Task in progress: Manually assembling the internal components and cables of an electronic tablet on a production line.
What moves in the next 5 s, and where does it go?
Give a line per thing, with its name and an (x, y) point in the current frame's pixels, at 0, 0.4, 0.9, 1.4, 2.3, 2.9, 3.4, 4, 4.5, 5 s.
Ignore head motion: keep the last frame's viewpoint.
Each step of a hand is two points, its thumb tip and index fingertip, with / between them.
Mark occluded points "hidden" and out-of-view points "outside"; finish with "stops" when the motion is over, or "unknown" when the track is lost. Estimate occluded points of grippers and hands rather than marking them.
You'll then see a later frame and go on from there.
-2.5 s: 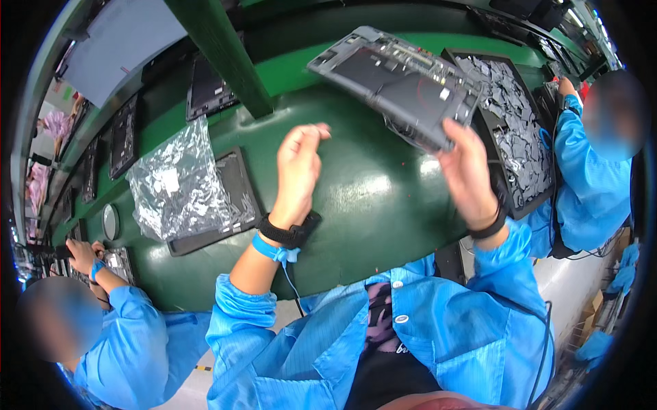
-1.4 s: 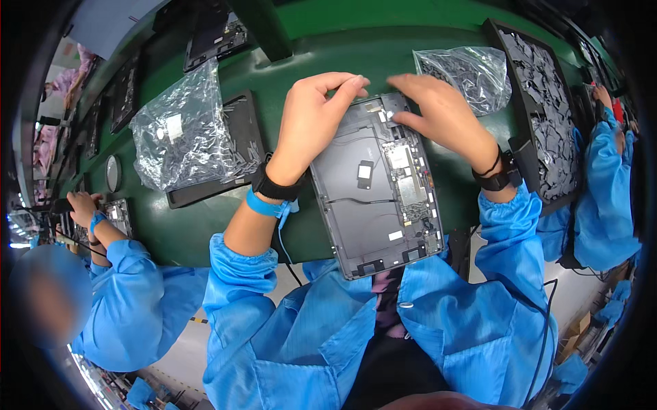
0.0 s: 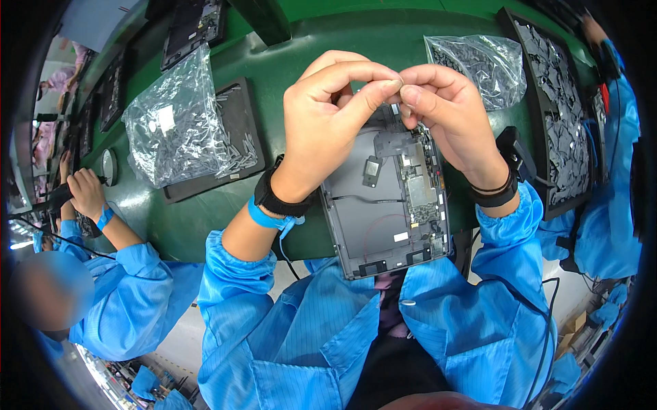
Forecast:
tiny gray button strip: hidden hidden hidden hidden hidden hidden hidden (383, 77) (383, 79) (408, 93)
left hand: (382, 87)/(385, 78) (389, 90)/(391, 79) (375, 80)/(378, 57) (354, 64)/(352, 41) (350, 63)/(354, 49) (360, 65)/(368, 55) (363, 67)/(371, 61) (368, 70)/(377, 67) (367, 71)/(376, 67) (391, 98)/(399, 87)
right hand: (410, 90)/(394, 81) (420, 94)/(407, 83) (424, 84)/(410, 65) (421, 89)/(419, 84) (419, 91)/(416, 79) (424, 94)/(417, 83) (425, 89)/(423, 75) (424, 91)/(432, 94) (424, 93)/(433, 91) (416, 97)/(413, 98)

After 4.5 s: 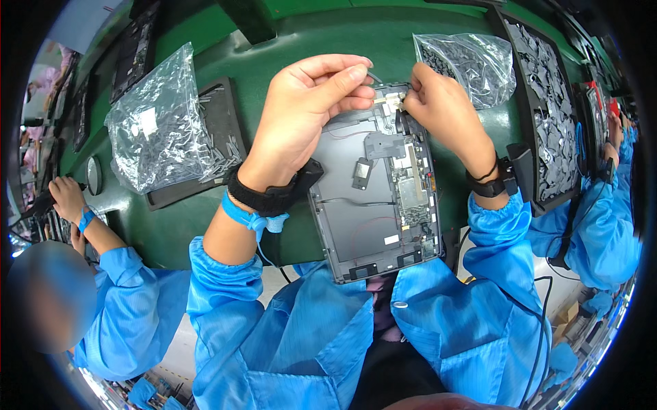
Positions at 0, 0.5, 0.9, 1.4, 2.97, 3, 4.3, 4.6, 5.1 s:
small gray cover plate: (384, 146) (384, 146) (384, 146) (384, 146) (384, 146) (384, 146) (396, 102) (402, 98) (391, 99)
tiny gray button strip: (374, 77) (400, 91) (380, 69) (384, 86) hidden hidden hidden hidden hidden
left hand: (358, 69)/(366, 65) (383, 97)/(390, 86) (367, 79)/(375, 68) (373, 88)/(371, 81) (373, 97)/(368, 96) (372, 96)/(367, 95) (370, 98)/(370, 84) (377, 92)/(370, 91) (375, 96)/(372, 89)
right hand: (414, 92)/(422, 90) (409, 96)/(404, 96) (433, 64)/(434, 58) (397, 92)/(405, 86) (403, 96)/(406, 92) (403, 95)/(406, 92) (421, 130)/(415, 112) (418, 133)/(413, 115) (406, 144)/(407, 123)

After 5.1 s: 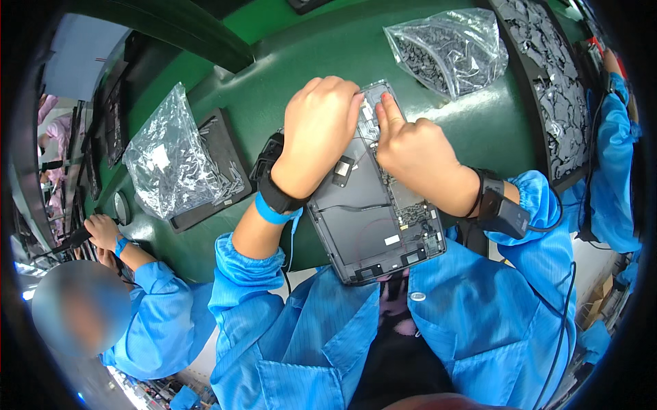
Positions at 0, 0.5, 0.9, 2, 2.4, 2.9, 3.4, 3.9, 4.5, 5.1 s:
open gray tablet chassis: (374, 189) (366, 179) (368, 140) outside stops
open gray tablet chassis: (310, 4) (310, 4) (310, 4) outside outside (361, 38) (366, 193) (369, 194) stops
small gray cover plate: hidden hidden hidden hidden hidden outside outside (396, 103) (382, 117) (382, 152)
left hand: (357, 99)/(354, 92) (312, 200)/(297, 168) (308, 154)/(282, 115) outside/(294, 15) outside/(270, 12) (293, 36)/(306, 23) (316, 205)/(304, 164) (363, 141)/(378, 109) (363, 155)/(365, 139) (221, 166)/(216, 163)
right hand: (400, 140)/(398, 119) (423, 163)/(425, 116) (449, 151)/(437, 102) outside outside outside (401, 106)/(389, 76) (403, 110)/(394, 81) (415, 127)/(403, 113) (442, 126)/(437, 111)

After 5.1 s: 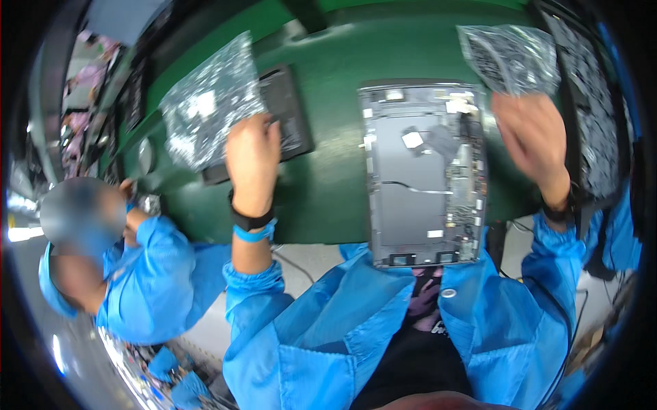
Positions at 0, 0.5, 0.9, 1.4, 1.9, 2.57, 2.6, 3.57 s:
left hand: (270, 125)/(264, 122) (268, 118)/(262, 117) (396, 86)/(400, 69) (413, 89)/(422, 79) (415, 89)/(424, 78) (411, 91)/(422, 78) (410, 91)/(422, 78) unknown
right hand: (500, 124)/(499, 108) (489, 66)/(488, 63) (481, 70)/(483, 66) (483, 81)/(480, 74) (473, 100)/(472, 88) stops

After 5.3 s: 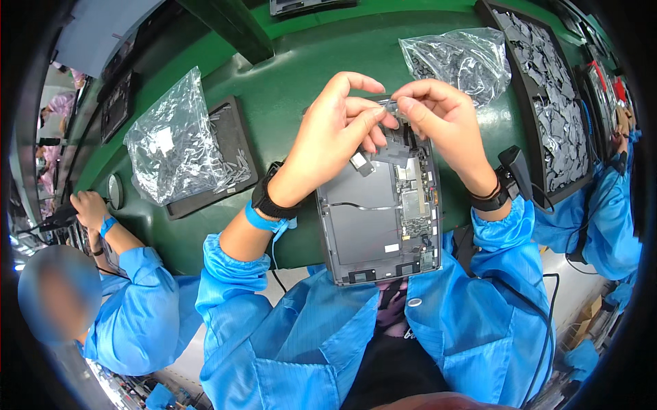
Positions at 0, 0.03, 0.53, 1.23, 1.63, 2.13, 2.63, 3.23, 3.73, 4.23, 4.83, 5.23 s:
open gray tablet chassis: (378, 193) (378, 193) (378, 193) (378, 193) (378, 193) (378, 193) (378, 193) (378, 193) (378, 193) (378, 193) (371, 191) (396, 74)
small gray cover plate: (393, 152) (393, 152) (393, 152) (393, 152) (393, 152) (393, 152) (394, 152) (409, 111) (405, 109) (405, 112) (399, 109) hidden
left hand: (381, 110)/(377, 91) (380, 111)/(377, 92) (388, 112)/(395, 88) (387, 99)/(385, 93) (387, 103)/(383, 99) (385, 102)/(380, 99) (377, 166)/(392, 142) (385, 115)/(393, 98) (383, 103)/(383, 100) (375, 112)/(378, 94) (334, 173)/(336, 154) (335, 43)/(345, 39)
right hand: (402, 104)/(395, 96) (399, 106)/(392, 98) (410, 111)/(412, 106) (410, 100)/(413, 94) (409, 99)/(414, 95) (410, 102)/(411, 98) (445, 97)/(441, 88) (429, 141)/(423, 122) (424, 139)/(414, 119) (431, 145)/(410, 116) (434, 195)/(440, 148) (474, 121)/(463, 90)

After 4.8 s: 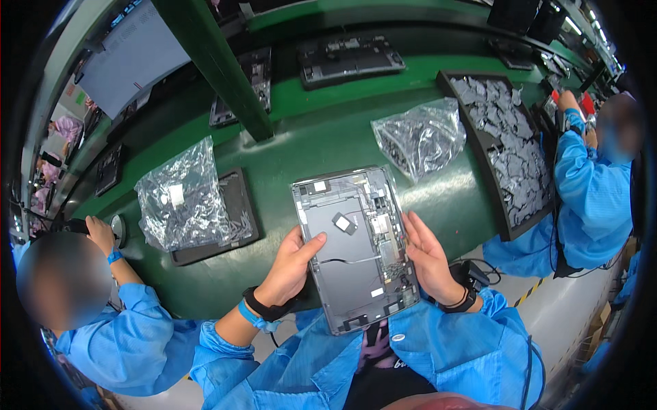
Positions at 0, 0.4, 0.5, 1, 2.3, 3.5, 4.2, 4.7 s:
open gray tablet chassis: (355, 249) (371, 153) (368, 129) (437, 43) (402, 72) (402, 72) (402, 72) hidden
open gray tablet chassis: (351, 58) (351, 58) (351, 58) (351, 58) (358, 114) (349, 240) stops
small gray cover plate: hidden hidden hidden hidden (341, 45) (364, 170) (355, 211) (355, 211)
left hand: (324, 233)/(326, 220) (325, 130)/(333, 126) (312, 105)/(322, 103) (317, 91)/(322, 98) (304, 97)/(313, 99) (358, 194)/(362, 170) (273, 216)/(270, 211) (232, 221)/(229, 217)
right hand: (409, 248)/(412, 210) (434, 182)/(426, 159) (432, 142)/(418, 129) (466, 47)/(466, 48) (474, 56)/(465, 44) (391, 144)/(391, 140) (378, 165)/(379, 163) (372, 162)/(368, 155)

